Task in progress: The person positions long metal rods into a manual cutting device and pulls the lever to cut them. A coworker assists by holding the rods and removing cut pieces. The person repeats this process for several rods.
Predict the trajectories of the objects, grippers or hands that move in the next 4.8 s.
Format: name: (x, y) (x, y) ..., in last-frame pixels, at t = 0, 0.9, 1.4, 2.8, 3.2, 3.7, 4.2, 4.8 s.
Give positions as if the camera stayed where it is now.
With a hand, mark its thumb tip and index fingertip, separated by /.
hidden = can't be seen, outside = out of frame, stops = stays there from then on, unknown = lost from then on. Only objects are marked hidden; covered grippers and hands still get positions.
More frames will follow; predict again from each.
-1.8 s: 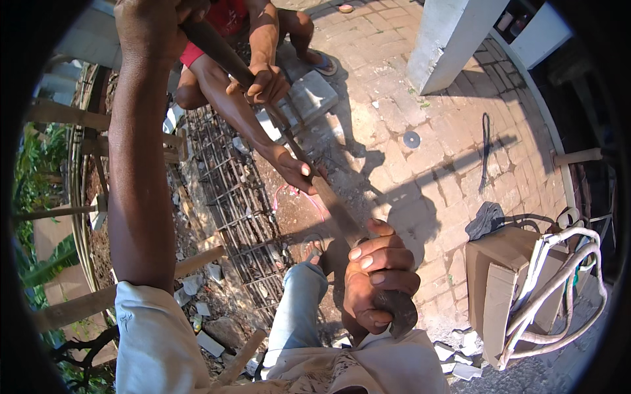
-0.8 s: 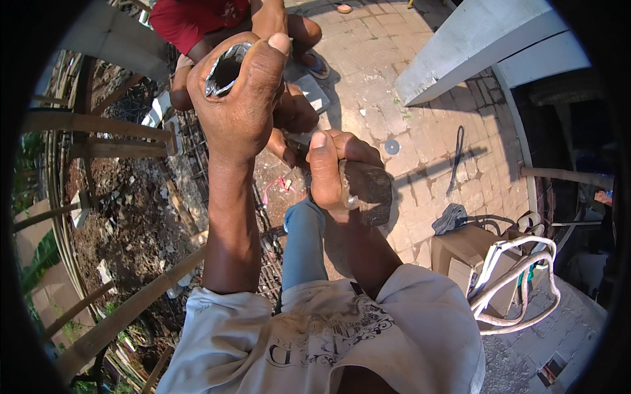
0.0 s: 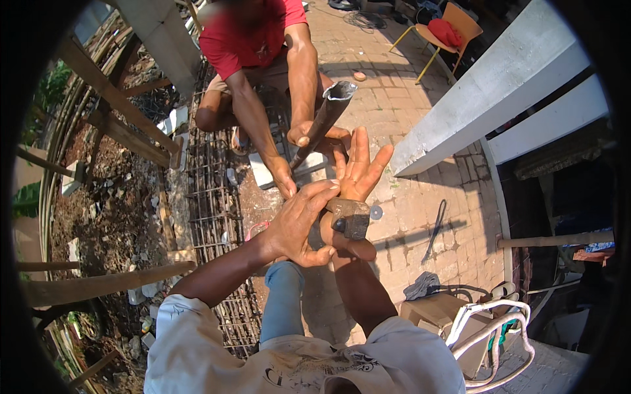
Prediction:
hollow steel pipe lever: (319, 128) (345, 184) (309, 165) (356, 192) (355, 185) (355, 177) (342, 177) (331, 174)
rusty rebar bending bar with hooked head: (330, 212) (320, 226) (357, 243) (359, 161) (351, 140) (349, 111) (342, 82) (321, 72)
left hand: (341, 265)/(344, 187) (328, 199)/(322, 212) (355, 242)/(353, 226) (350, 135)/(350, 142) (347, 104)/(347, 116) (339, 71)/(340, 85) (345, 45)/(346, 61) (375, 49)/(373, 65)
right hand: (359, 186)/(385, 137) (402, 153)/(335, 143) (328, 94)/(306, 110) (350, 170)/(349, 184) (352, 187)/(342, 192) (350, 194)/(356, 199) (359, 202)/(351, 201) (354, 188)/(349, 195)

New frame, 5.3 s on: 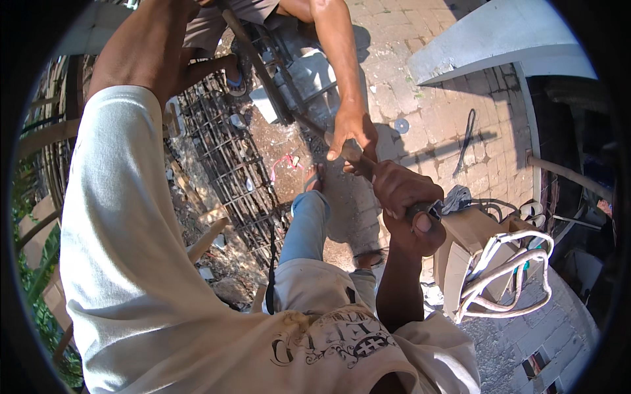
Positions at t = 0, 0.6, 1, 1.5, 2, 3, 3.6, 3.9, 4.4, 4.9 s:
hollow steel pipe lever: (357, 158) (360, 118) (347, 97) (353, 86) (313, 66) (415, 96) (361, 92) (349, 81) (343, 75) (363, 63)
rusty rebar bending bar with hooked head: (246, 47) (304, 64) (315, 156) (349, 165) (363, 208) (388, 299) (361, 302) (320, 256) (308, 197) (324, 190)
left hand: outside outside/(347, 8) (411, 195)/(400, 192) (382, 153)/(381, 158) (387, 172)/(392, 208) (389, 327)/(391, 329) (354, 315)/(355, 321) (311, 279)/(323, 276) (290, 195)/(299, 199) (287, 192)/(294, 197)
right hand: (427, 224)/(396, 214) (426, 86)/(391, 104) (403, 27)/(378, 49) (381, 16)/(381, 41) (305, 9)/(321, 27) (609, 223)/(586, 227) (352, 74)/(361, 82) (330, 53)/(339, 60) (314, 44)/(322, 49) (330, 32)/(346, 40)

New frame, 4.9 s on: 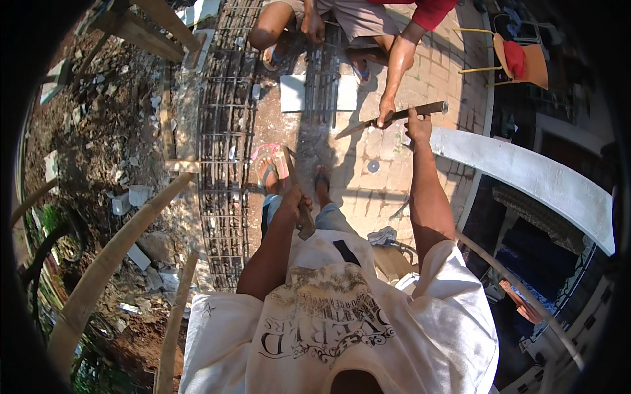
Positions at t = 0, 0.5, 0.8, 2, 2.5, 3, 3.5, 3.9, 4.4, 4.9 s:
hollow steel pipe lever: (390, 118) (382, 70) stops
rusty rebar bending bar with hooked head: (297, 189) (284, 190) (287, 191) (379, 187) (379, 188) (370, 182) (380, 176) (380, 176) hidden hidden
left hand: (297, 185)/(303, 192) (285, 180)/(288, 186) (296, 188)/(295, 203) (289, 216)/(286, 220) (299, 207)/(297, 211) (282, 203)/(281, 206) (254, 198)/(255, 204) (285, 194)/(285, 202) (365, 136)/(361, 142) (397, 39)/(391, 44)
right hand: (410, 106)/(410, 114) (294, 190)/(288, 203) (295, 202)/(290, 207) (389, 238)/(390, 237) (387, 238)/(385, 239) (382, 237)/(383, 238) (377, 230)/(379, 230) (415, 183)/(411, 183) (465, 107)/(462, 109) (478, 120)/(475, 120)

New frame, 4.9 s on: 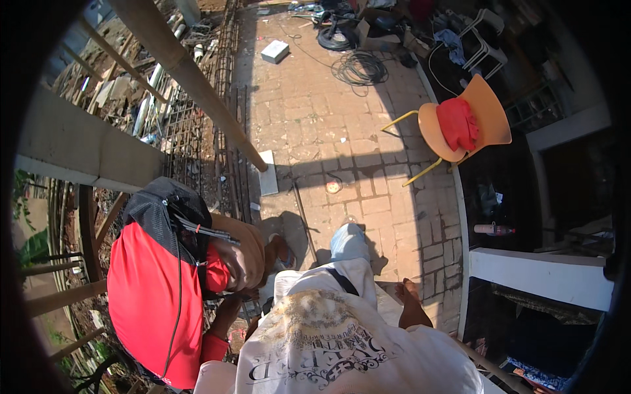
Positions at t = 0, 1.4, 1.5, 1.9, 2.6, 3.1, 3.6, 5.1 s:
long narrow rebar cage: (235, 163) (235, 163) (235, 163) (214, 77) (228, 93) (222, 108) (246, 291) (246, 291)
left hand: (237, 296)/(239, 298) (221, 59)/(227, 60) (225, 59)/(230, 59) (247, 41)/(248, 45) (257, 43)/(260, 51) (260, 45)/(266, 51) (302, 57)/(302, 56) (440, 176)/(435, 172)
right hand: (404, 279)/(401, 279) (244, 28)/(247, 29) (230, 33)/(233, 34) (218, 54)/(216, 55) (235, 62)/(236, 62) (239, 43)/(234, 46) (217, 60)/(218, 59) (325, 205)/(321, 198)

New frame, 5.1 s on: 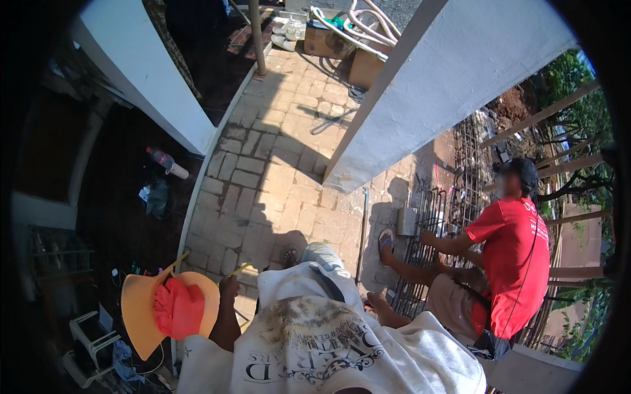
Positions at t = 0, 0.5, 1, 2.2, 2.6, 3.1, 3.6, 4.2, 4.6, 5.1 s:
rusty rebar bending bar with hooked head: hidden (377, 134) (377, 134) (373, 142) (375, 133) (404, 123) (455, 124) (463, 106) (468, 128) (450, 129)
left hand: (235, 276)/(237, 281) (227, 167)/(228, 174) (265, 80)/(261, 82) (387, 99)/(393, 99) (387, 100)/(393, 100) (417, 109)/(422, 116) (467, 129)/(466, 127) (502, 97)/(502, 97) (500, 160)/(494, 157) (454, 149)/(451, 143)
right hand: (366, 292)/(365, 297) (321, 126)/(320, 135) (347, 110)/(344, 116) (363, 160)/(363, 164) (367, 142)/(365, 148) (405, 114)/(402, 112) (452, 127)/(451, 125) (437, 103)/(430, 106) (443, 83)/(437, 81) (473, 92)/(472, 89)

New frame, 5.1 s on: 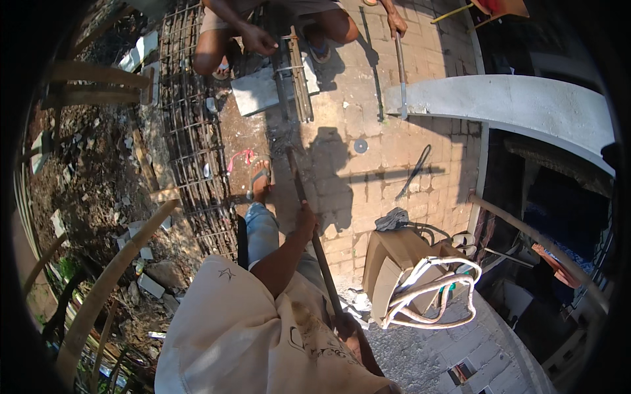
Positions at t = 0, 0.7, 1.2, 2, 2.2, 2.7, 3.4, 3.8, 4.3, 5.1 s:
rusty rebar bending bar with hooked head: (314, 236) (321, 240) (308, 223) (303, 210) (301, 208) (303, 210) (304, 216) (304, 220) (299, 217) (339, 220)
left hand: (306, 198)/(313, 209) (306, 217)/(309, 225) (200, 186)/(202, 193) (209, 181)/(211, 188) (209, 182)/(211, 188) (214, 187)/(215, 193) (223, 182)/(225, 188) (222, 182)/(222, 186) (229, 172)/(227, 177) (281, 188)/(276, 194)
right hand: (335, 320)/(336, 324) (330, 306)/(333, 316) (321, 276)/(321, 289) (314, 261)/(314, 277) (314, 263)/(317, 276) (316, 266)/(322, 277) (320, 273)/(325, 284) (315, 279)/(318, 287) (333, 298)/(336, 306) (348, 300)/(349, 306)

